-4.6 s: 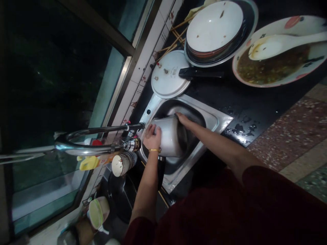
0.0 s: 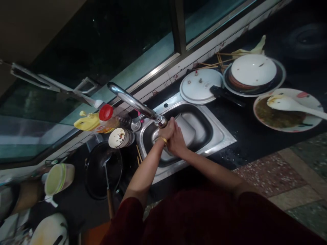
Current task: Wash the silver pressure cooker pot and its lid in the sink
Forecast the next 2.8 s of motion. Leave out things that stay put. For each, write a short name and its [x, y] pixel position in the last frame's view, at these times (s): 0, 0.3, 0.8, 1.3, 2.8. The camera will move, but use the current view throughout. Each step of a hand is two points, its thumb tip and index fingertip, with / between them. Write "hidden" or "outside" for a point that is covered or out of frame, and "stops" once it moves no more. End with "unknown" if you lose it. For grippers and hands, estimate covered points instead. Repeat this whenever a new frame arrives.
right hand: [167, 135]/[170, 121] [179, 124]/[180, 115] [182, 122]/[184, 115] [197, 117]/[194, 120] [182, 142]/[181, 139]

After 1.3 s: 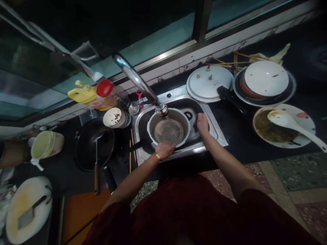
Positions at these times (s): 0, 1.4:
left hand: [176, 147]/[175, 146] [158, 130]/[155, 118]
right hand: [196, 114]/[192, 116] [176, 135]/[176, 132]

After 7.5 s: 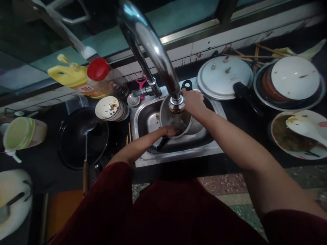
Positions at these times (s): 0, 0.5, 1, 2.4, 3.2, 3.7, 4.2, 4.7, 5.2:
silver pressure cooker pot: [175, 116] [189, 119] [185, 123] [187, 123] [177, 123] [181, 123] [173, 124] [165, 131] [165, 131]

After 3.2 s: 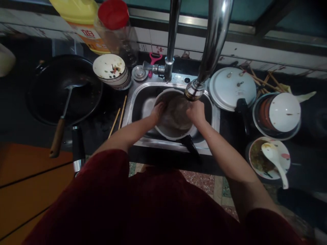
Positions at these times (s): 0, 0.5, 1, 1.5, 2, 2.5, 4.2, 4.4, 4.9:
silver pressure cooker pot: [175, 114] [179, 115] [173, 113] [164, 116] [162, 117] [161, 117] [161, 118] [161, 116] [157, 117]
left hand: [165, 116]/[169, 109] [185, 131]/[188, 133] [176, 131]/[171, 131] [171, 107]/[168, 111] [186, 109]/[185, 108] [188, 105]/[187, 103] [197, 95]/[195, 97] [198, 91]/[196, 94] [198, 98]/[198, 98]
right hand: [185, 104]/[182, 99] [199, 103]/[202, 97] [205, 143]/[197, 142] [195, 83]/[188, 84] [207, 89]/[197, 91] [208, 96]/[198, 97] [206, 97]/[199, 89] [205, 96]/[198, 88] [203, 96]/[196, 92]

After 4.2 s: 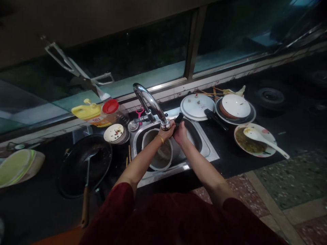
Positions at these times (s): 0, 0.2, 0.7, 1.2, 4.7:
silver pressure cooker pot: [160, 149] [159, 148] [157, 150] [161, 148] [173, 144]
left hand: [176, 124]/[176, 124] [174, 121]/[175, 123] [177, 125]/[177, 125] [181, 123]/[180, 122] [176, 130]/[167, 122]
right hand: [182, 122]/[174, 120] [181, 122]/[174, 120] [180, 122]/[174, 122] [179, 123]/[174, 121] [179, 128]/[175, 125]

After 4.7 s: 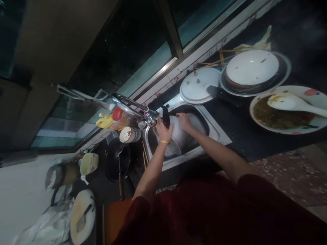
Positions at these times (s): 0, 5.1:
right hand: [179, 116]/[176, 114] [175, 132]/[168, 130]

